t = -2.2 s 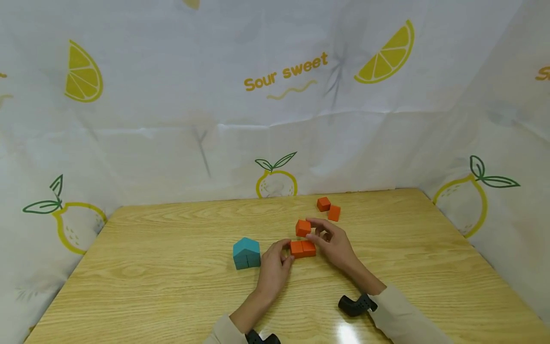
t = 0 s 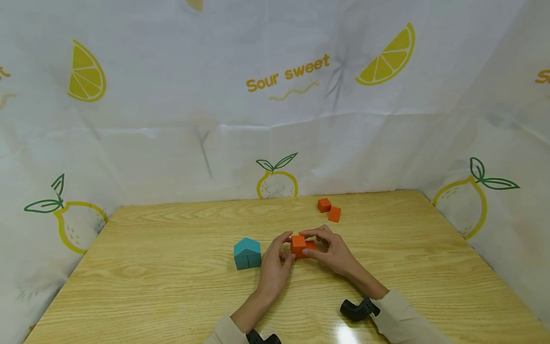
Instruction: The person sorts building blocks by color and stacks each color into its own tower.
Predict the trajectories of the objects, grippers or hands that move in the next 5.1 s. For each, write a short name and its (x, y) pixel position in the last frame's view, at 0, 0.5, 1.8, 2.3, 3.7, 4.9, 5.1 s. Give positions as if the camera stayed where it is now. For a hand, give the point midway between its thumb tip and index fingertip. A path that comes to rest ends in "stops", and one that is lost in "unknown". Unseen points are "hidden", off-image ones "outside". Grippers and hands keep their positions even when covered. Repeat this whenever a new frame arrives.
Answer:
right hand: (310, 245) (309, 245) (310, 245) (318, 234) (327, 220) (335, 203) (333, 204)

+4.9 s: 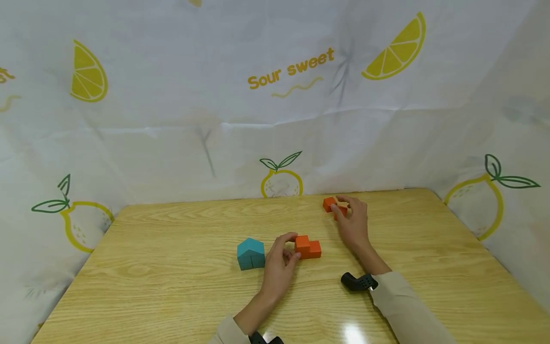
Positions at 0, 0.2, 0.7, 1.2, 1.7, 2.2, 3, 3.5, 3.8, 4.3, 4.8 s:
orange cube block: (329, 204) (329, 204) (329, 204) (326, 206) (324, 207) (326, 205) (322, 223) (321, 233) (318, 239) (316, 243) (316, 244)
right hand: (341, 203) (339, 203) (336, 203) (335, 205) (333, 207) (335, 205) (332, 224) (331, 233) (329, 239) (325, 244) (325, 244)

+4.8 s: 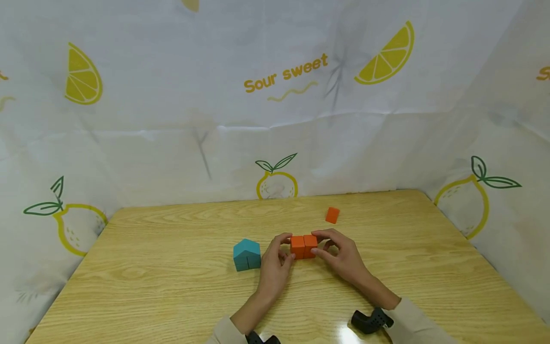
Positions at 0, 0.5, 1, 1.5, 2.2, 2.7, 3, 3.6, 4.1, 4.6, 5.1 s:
right hand: (320, 244) (319, 244) (322, 240) (325, 231) (338, 216) (345, 210) (344, 210) (340, 213) (338, 216) stops

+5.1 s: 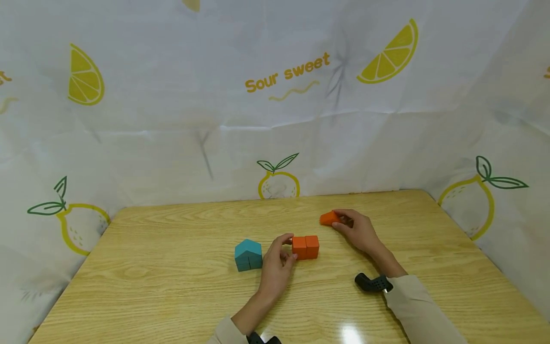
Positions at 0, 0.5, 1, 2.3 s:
orange triangular block: (330, 218) (325, 215) (314, 226) (299, 237)
right hand: (342, 219) (336, 217) (326, 229) (311, 237)

